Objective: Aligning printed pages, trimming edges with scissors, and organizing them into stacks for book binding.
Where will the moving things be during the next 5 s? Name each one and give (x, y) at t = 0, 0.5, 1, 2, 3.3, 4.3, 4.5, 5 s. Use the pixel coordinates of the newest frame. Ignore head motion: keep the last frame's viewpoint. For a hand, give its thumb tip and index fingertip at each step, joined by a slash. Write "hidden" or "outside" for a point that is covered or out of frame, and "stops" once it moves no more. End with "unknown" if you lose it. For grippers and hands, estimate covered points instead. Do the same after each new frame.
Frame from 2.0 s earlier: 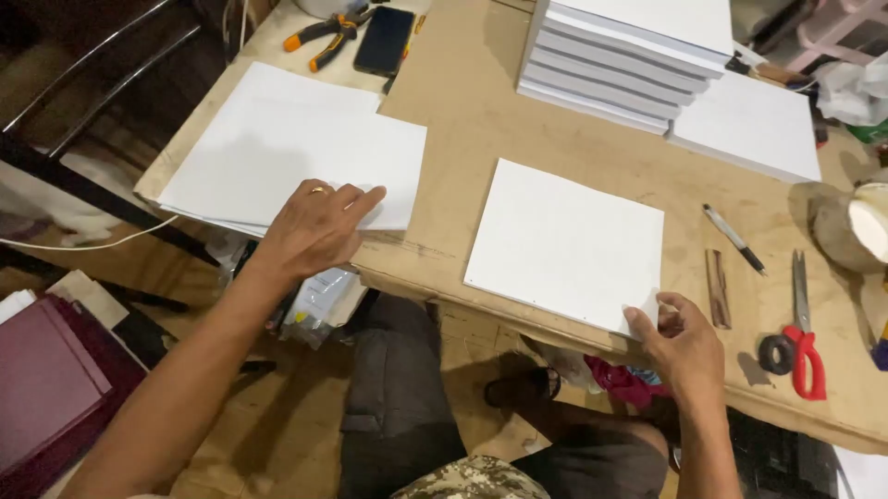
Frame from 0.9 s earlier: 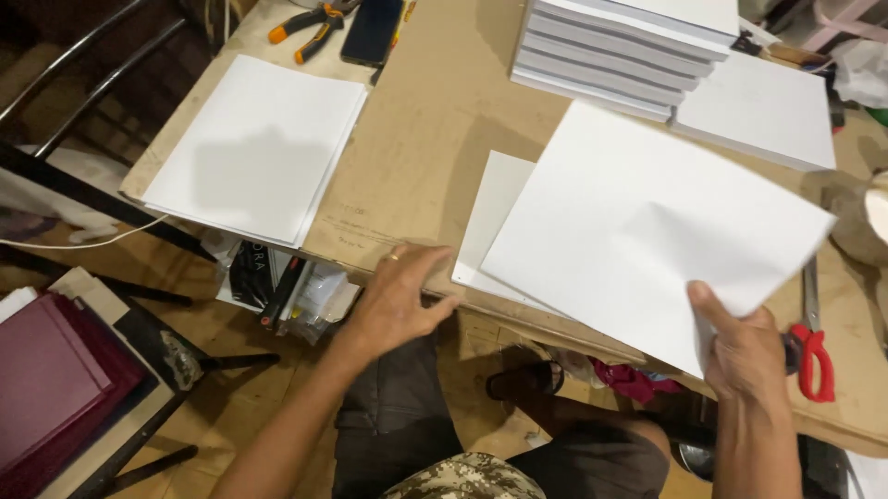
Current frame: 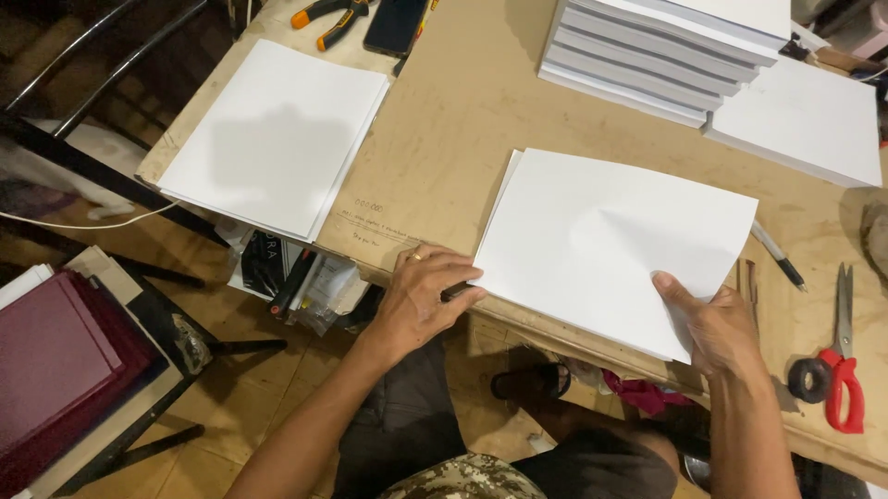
blank white paper sheet: (615, 247) (599, 249) (586, 249) (590, 250) (587, 245) (600, 231) stops
brown comb: (748, 281) (748, 281) (748, 281) (748, 281) (748, 281) (733, 292) (747, 313) (538, 280)
left hand: (483, 298)/(480, 276) (482, 294)/(477, 282) (482, 293)/(478, 284) (475, 301)/(478, 288) (473, 287)/(481, 287) (558, 304)/(565, 296) (524, 282)/(534, 260) (495, 279)/(515, 222)
right hand: (656, 277)/(665, 264) (658, 272)/(673, 262) (663, 313)/(696, 282) (665, 367)/(667, 352) (596, 354)/(594, 335) (716, 310)/(773, 287) (730, 327)/(740, 328) (549, 333)/(545, 278)

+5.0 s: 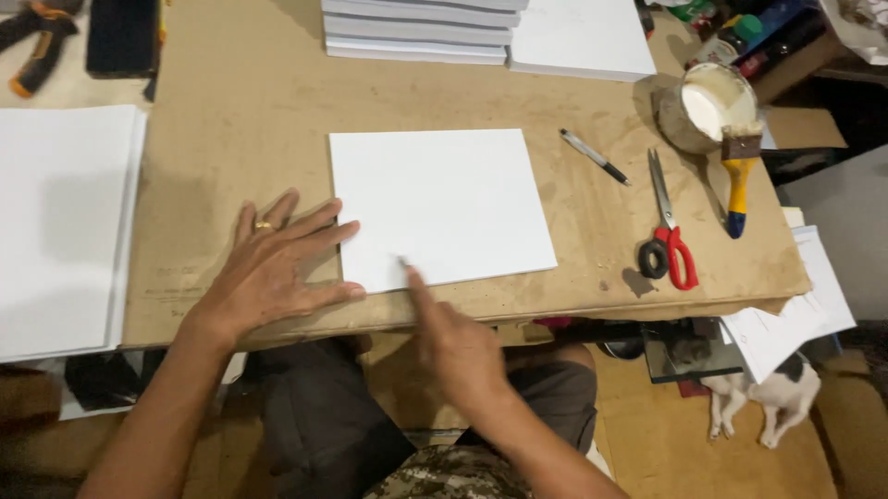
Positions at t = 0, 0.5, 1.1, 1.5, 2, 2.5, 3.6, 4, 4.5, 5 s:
white page block marked N: hidden hidden hidden hidden hidden hidden hidden (446, 303) (486, 305) (502, 306)
brown comb: (408, 272) (529, 265) (530, 261) (416, 273) (617, 257) (583, 224) stops
red and black handled scissors: (666, 229) (666, 229) (666, 229) (666, 229) (666, 229) (673, 231) (615, 399) (582, 442) (578, 471) (578, 455)
left hand: (358, 295)/(359, 226) (347, 297)/(355, 227) (344, 308)/(351, 235) (361, 302)/(352, 233) (376, 270)/(350, 225) (440, 143)/(433, 138) unknown
right hand: (437, 319)/(408, 272) (519, 302)/(534, 256) (521, 297)/(525, 258) (426, 325)/(417, 270) (613, 275)/(621, 247) (656, 247)/(672, 245) (587, 428)/(594, 434) (558, 483)/(569, 488) outside outside

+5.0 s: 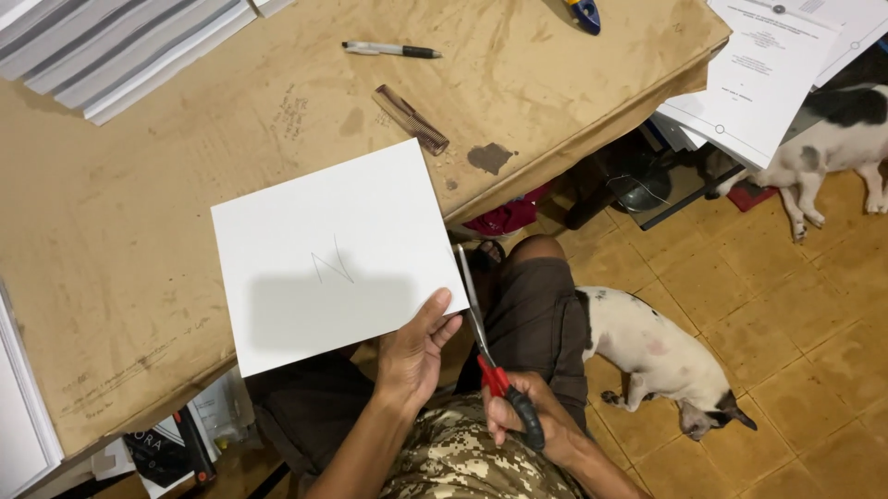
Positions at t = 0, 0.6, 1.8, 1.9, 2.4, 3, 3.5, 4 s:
white page block marked N: (336, 258) (337, 259) (336, 258) (341, 269) (349, 295) (350, 296) (351, 308) (352, 307)
red and black handled scissors: (486, 356) (483, 354) (492, 363) (489, 361) (487, 360) (500, 365) (494, 369) (494, 373)
left hand: (449, 298)/(433, 285) (448, 299)/(433, 285) (407, 307)/(401, 298) (409, 313)/(399, 304) (418, 338)/(398, 317) (422, 344)/(427, 343) (423, 355)/(420, 346) (421, 354)/(402, 336)
right hand: (487, 404)/(491, 420) (483, 402)/(491, 417) (491, 416)/(501, 426) (481, 410)/(495, 419) (471, 409)/(497, 426) (486, 419)/(507, 431) (473, 407)/(469, 396) (479, 414)/(498, 427)

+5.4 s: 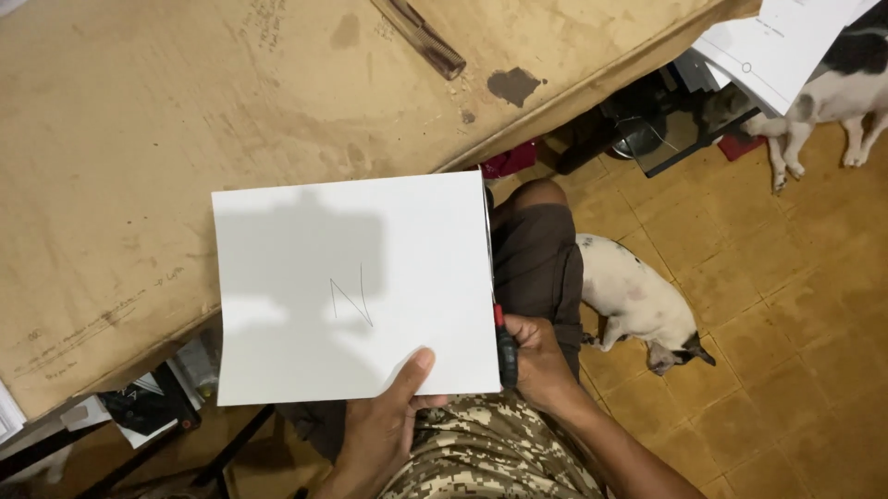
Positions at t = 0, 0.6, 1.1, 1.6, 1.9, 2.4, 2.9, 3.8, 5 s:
white page block marked N: (354, 290) (247, 185) (292, 206) (309, 189) (307, 190) (308, 190) (308, 190) (313, 198) (328, 231)
red and black handled scissors: (497, 305) (509, 305) (512, 310) (483, 319) (479, 313) (474, 310) (476, 324) (472, 317) (476, 327)
left hand: (418, 349)/(399, 323) (320, 298)/(340, 279) (355, 304)/(365, 318) (429, 260)/(407, 244) (428, 261)/(413, 250) (429, 264)/(413, 252) (426, 264)/(395, 237) (387, 284)/(389, 285) (398, 312)/(388, 297)
right hand: (476, 339)/(471, 330) (491, 344)/(502, 347) (491, 344)/(508, 354) (486, 365)/(494, 383) (483, 356)/(491, 380) (474, 360)/(486, 370) (464, 368)/(493, 381) (472, 373)/(483, 382) (469, 382)/(486, 390)

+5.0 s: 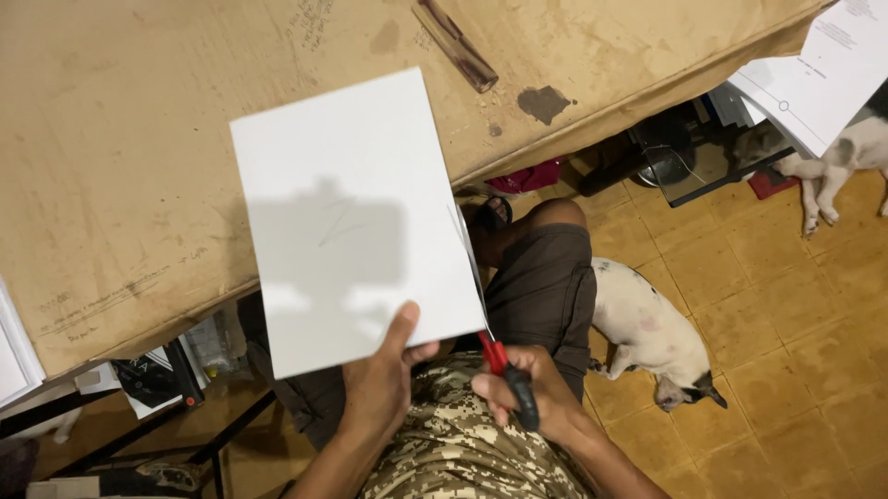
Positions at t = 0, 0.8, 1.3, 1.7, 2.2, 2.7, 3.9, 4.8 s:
white page block marked N: (354, 223) (369, 264) (373, 284) (375, 298) (373, 306) (369, 324) (260, 195) (321, 200)
red and black handled scissors: (487, 334) (494, 335) (492, 324) (490, 320) (488, 325) (484, 325) (523, 308) (482, 322)
left hand: (413, 309)/(404, 294) (422, 354)/(380, 316) (423, 366)/(381, 332) (422, 385)/(388, 361) (416, 403)/(391, 375) (413, 420)/(401, 431) (241, 315)/(288, 301) (445, 265)/(430, 251)
right hand: (476, 388)/(491, 397) (472, 377)/(470, 377) (471, 367)/(470, 369) (464, 357)/(478, 373) (464, 369)/(460, 357) (450, 360)/(445, 352) (495, 332)/(507, 356) (477, 369)/(485, 398)

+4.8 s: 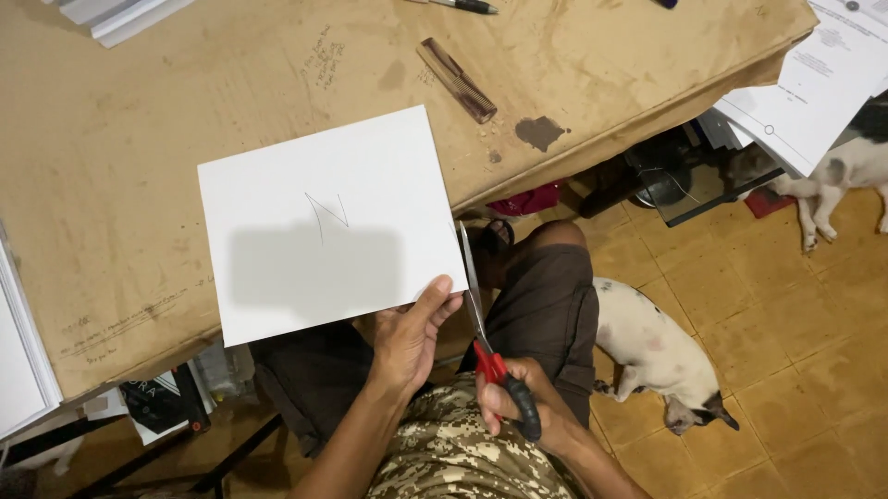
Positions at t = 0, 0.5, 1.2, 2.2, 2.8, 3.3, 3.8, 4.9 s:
white page block marked N: (329, 226) (329, 225) (329, 227) (348, 254) (351, 254) (360, 293) (361, 294) (311, 239)
red and black handled scissors: (483, 341) (480, 339) (484, 345) (490, 341) (506, 366) (500, 344) (507, 369) (510, 340)
left hand: (446, 286)/(432, 274) (448, 286)/(435, 271) (447, 284)/(433, 266) (425, 316)/(426, 311) (427, 318)/(426, 309) (435, 361)/(433, 348) (435, 363)/(404, 332) (385, 297)/(379, 279)
right hand: (478, 388)/(487, 417) (469, 384)/(479, 401) (464, 387)/(492, 405) (468, 385)/(502, 397) (494, 414)/(509, 434) (476, 385)/(471, 378) (482, 411)/(509, 428) (486, 373)/(510, 391)

